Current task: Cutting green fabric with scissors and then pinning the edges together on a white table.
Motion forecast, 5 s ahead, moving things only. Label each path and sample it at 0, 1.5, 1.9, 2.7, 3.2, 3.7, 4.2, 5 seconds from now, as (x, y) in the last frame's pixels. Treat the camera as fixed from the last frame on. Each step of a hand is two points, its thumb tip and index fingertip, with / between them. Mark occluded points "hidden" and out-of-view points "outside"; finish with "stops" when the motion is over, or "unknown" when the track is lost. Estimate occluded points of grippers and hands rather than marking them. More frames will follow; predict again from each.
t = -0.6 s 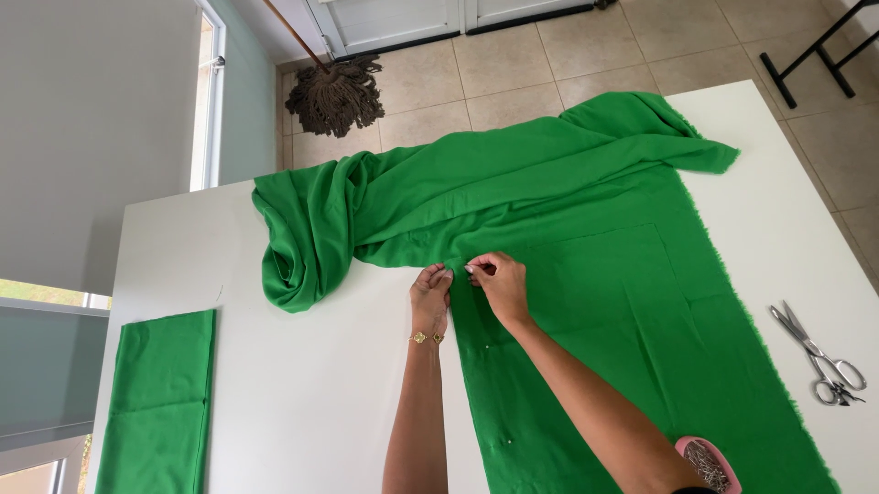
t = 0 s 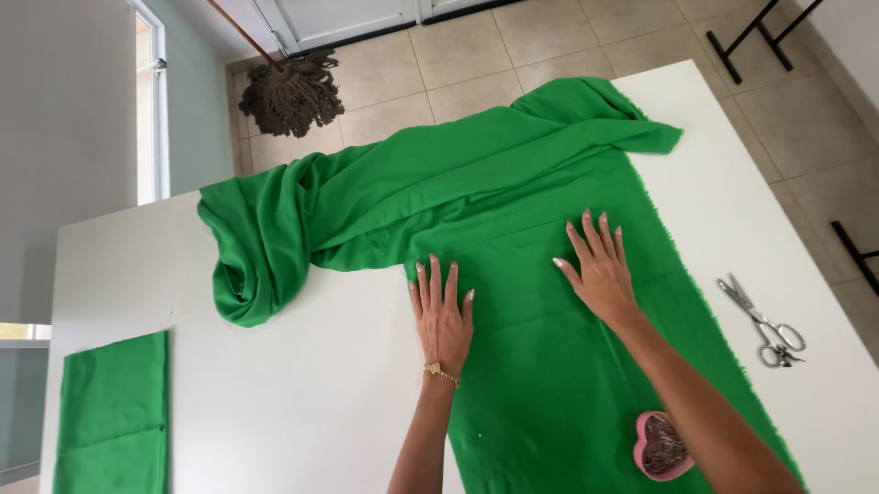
left hand: (462, 291)/(447, 263) outside/(554, 469) outside/(508, 467) (526, 470)/(494, 436) (513, 371)/(490, 339) (488, 298)/(464, 269) (503, 352)/(480, 318) outside
right hand: (558, 254)/(564, 223) outside/(731, 443) outside/(699, 439) (638, 431)/(654, 371) (568, 331)/(559, 294) (546, 278)/(548, 240) (635, 402)/(635, 396) (626, 431)/(619, 426)

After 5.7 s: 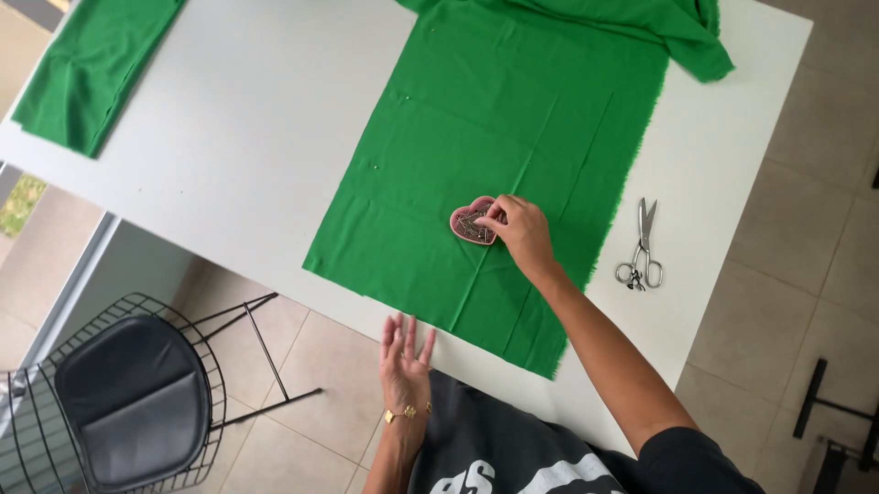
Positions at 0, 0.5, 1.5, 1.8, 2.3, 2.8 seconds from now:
small sewing pin: (477, 221) (491, 294) (501, 323) (501, 327) (504, 324) (506, 335)
left hand: (401, 340)/(393, 322) (452, 337)/(450, 327) (490, 342)/(485, 339) (494, 342)/(491, 339) (497, 346)/(496, 343) (484, 336)/(488, 325)
right hand: (476, 223)/(494, 222) (495, 287)/(496, 284) (505, 319)/(509, 320) (504, 323)/(508, 322) (506, 319)/(510, 322) (531, 331)/(542, 296)

